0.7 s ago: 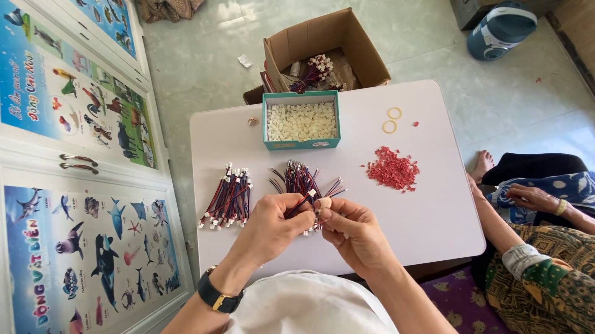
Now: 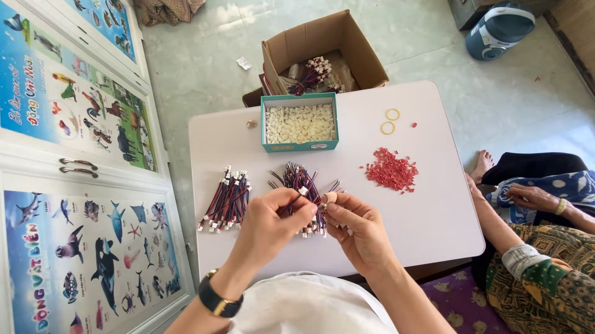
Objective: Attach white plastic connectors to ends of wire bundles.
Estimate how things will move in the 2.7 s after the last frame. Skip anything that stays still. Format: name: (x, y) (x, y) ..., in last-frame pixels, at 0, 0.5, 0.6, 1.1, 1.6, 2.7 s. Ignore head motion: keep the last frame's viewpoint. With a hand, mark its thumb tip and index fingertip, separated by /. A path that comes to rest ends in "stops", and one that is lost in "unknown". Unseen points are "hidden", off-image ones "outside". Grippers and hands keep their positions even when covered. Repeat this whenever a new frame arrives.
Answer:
red and dark wire set with white connector: (297, 199) (302, 202) (304, 204) (306, 202) (308, 196) (312, 203)
left hand: (310, 206)/(304, 205) (313, 221)/(302, 226) (312, 222)/(300, 223) (314, 221)/(301, 222) (316, 212)/(310, 219) (314, 216)/(309, 207)
right hand: (332, 205)/(326, 201) (329, 209)/(323, 204) (328, 210)/(322, 205) (332, 210)/(325, 206) (332, 206)/(326, 204) (339, 211)/(330, 218)

